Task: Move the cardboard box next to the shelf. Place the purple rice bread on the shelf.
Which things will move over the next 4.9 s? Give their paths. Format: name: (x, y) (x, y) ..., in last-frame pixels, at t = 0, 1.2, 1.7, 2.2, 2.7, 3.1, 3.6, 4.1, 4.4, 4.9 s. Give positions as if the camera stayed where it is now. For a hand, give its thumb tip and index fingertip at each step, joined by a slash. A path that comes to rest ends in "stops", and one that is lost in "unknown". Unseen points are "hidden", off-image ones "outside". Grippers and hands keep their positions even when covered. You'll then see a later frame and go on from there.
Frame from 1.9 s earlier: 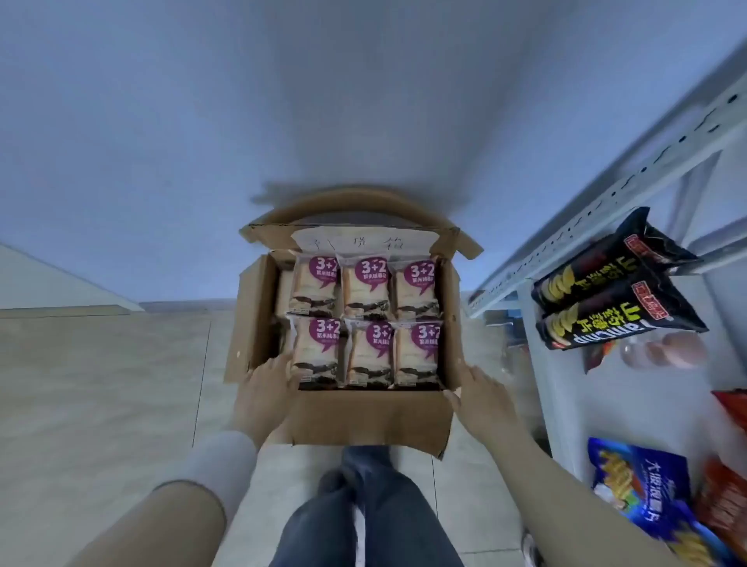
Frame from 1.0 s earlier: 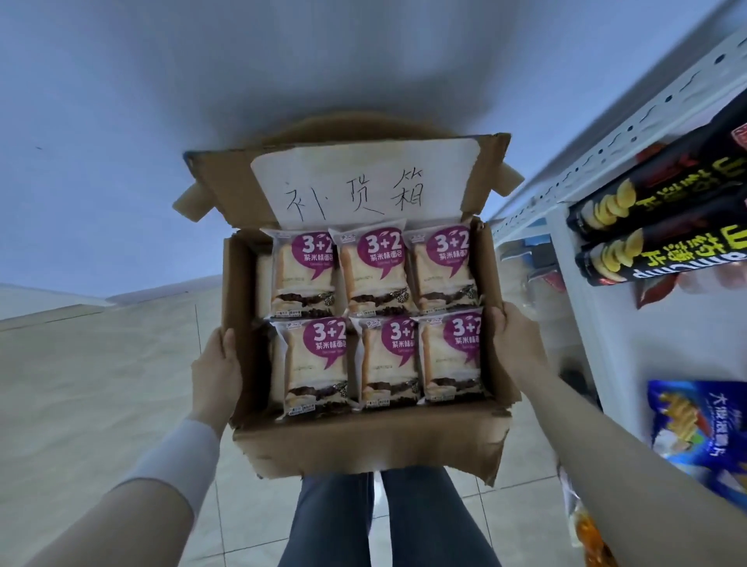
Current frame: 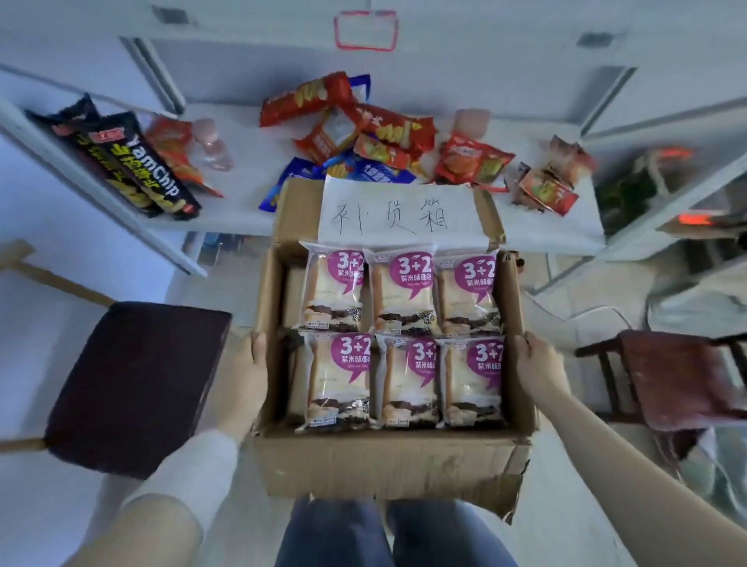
cardboard box: (394, 345) outside (735, 374) outside stops
purple rice bread pack: (334, 288) (334, 288) (334, 288) (334, 288) outside outside outside outside outside outside
purple rice bread pack: (338, 380) (338, 380) (338, 380) (338, 380) (681, 343) outside outside outside outside outside
left hand: (257, 333)/(258, 333) outside/(731, 277) (700, 296)/(685, 299) outside outside outside outside outside outside outside
right hand: (521, 336)/(513, 346) outside outside outside (689, 331)/(683, 353) outside outside outside outside outside

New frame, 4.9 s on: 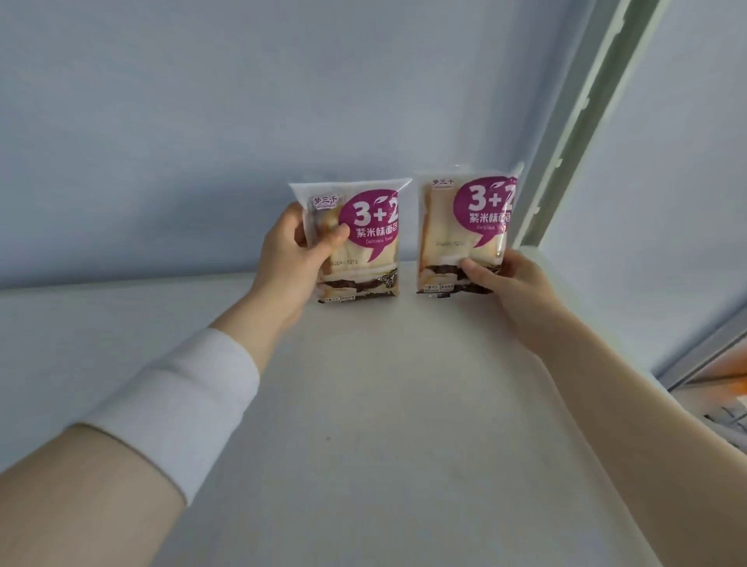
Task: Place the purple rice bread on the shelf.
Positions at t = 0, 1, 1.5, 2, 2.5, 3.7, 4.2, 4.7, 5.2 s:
purple rice bread pack: (355, 241) (370, 219) (368, 198) stops
purple rice bread pack: (466, 234) (453, 219) (454, 194) stops
purple rice bread pack: outside outside outside outside outside outside hidden hidden (369, 311)
purple rice bread pack: outside outside outside outside outside outside outside hidden (498, 311)
left hand: (346, 224)/(332, 215) (362, 202)/(306, 191) outside/(405, 515) unknown
right hand: (458, 264)/(464, 253) (445, 252)/(499, 222) outside unknown

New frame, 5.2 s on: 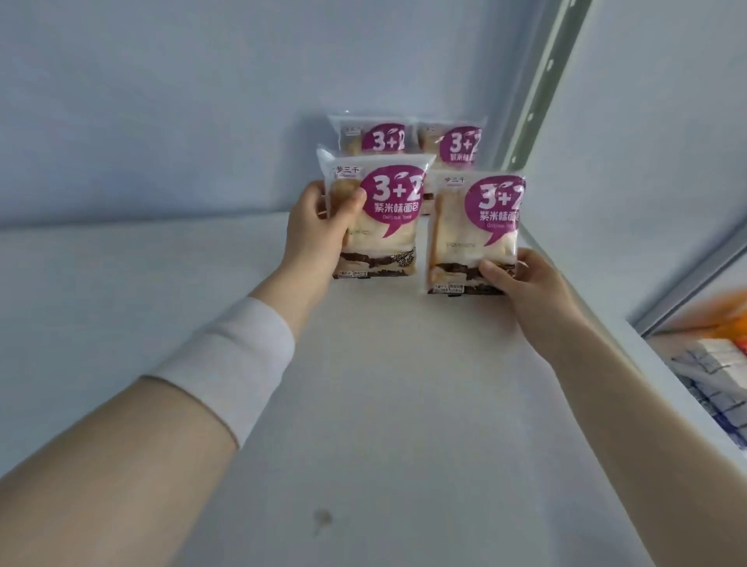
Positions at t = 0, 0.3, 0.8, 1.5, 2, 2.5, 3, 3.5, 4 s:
purple rice bread pack: (377, 215) (377, 178) (378, 179) (377, 168) stops
purple rice bread pack: (474, 233) (454, 183) (455, 183) (458, 170) stops
left hand: (363, 186)/(351, 189) (364, 156)/(355, 160) (368, 162)/(344, 158) outside/(501, 491) outside outside outside outside unknown
right hand: (477, 262)/(486, 252) (455, 212)/(468, 203) (452, 211)/(479, 197) outside unknown

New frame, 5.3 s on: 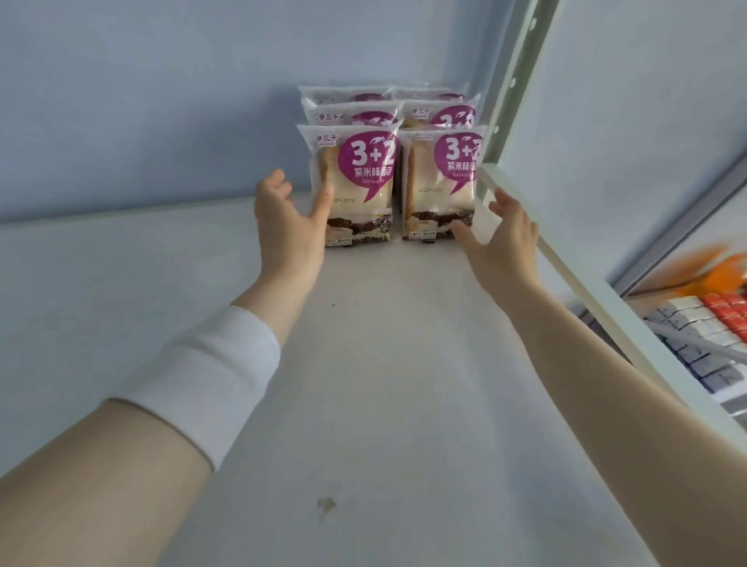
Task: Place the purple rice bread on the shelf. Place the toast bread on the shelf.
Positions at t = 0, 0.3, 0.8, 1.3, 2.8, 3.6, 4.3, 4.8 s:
toast bread in clear wrapper: outside outside outside outside outside (18, 411) (150, 169) (155, 164)
toast bread in clear wrapper: outside outside outside outside outside (314, 330) (292, 160) (287, 151)
left hand: (328, 183)/(280, 173) (422, 381)/(410, 314) outside outside outside outside (126, 154)/(107, 147) (127, 156)/(95, 150)
right hand: (453, 219)/(496, 189) (511, 404)/(548, 340) outside outside outside (268, 417)/(303, 389) (268, 179)/(301, 163) (251, 187)/(309, 160)

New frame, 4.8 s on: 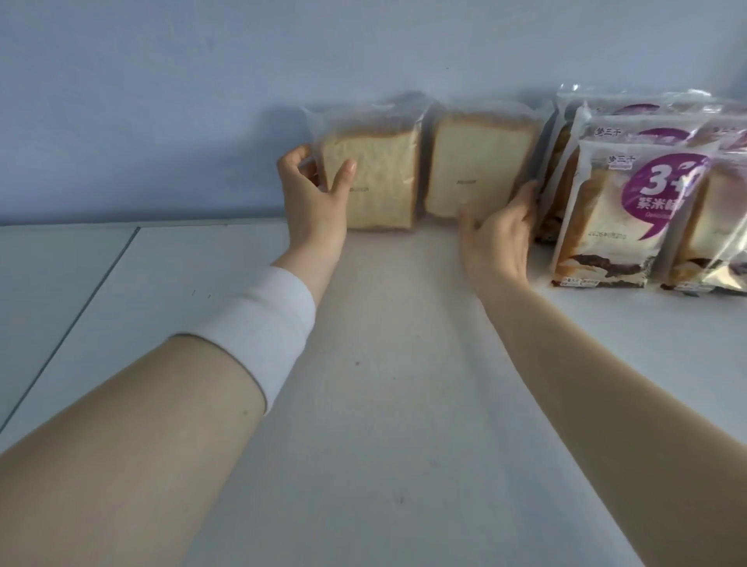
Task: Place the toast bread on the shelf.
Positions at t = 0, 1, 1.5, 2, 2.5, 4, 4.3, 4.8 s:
toast bread in clear wrapper: (479, 164) hidden hidden hidden hidden (480, 133) stops
toast bread in clear wrapper: hidden outside outside outside outside (349, 424) (355, 220) (369, 193)
toast bread in clear wrapper: outside outside outside outside outside (656, 436) (481, 211) (473, 185)

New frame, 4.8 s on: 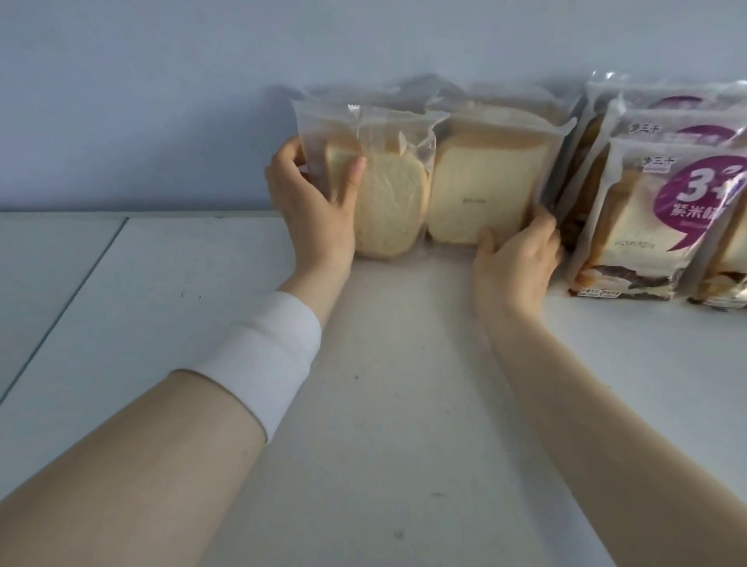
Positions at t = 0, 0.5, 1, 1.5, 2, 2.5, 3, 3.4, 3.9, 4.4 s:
toast bread in clear wrapper: (373, 187) (372, 217) stops
toast bread in clear wrapper: outside outside outside outside outside outside outside hidden hidden (373, 239)
toast bread in clear wrapper: outside outside outside outside outside outside outside hidden hidden (549, 278)
left hand: (355, 161)/(303, 147) (473, 497)/(489, 395) unknown
right hand: (490, 229)/(543, 200) (617, 528)/(651, 445) unknown

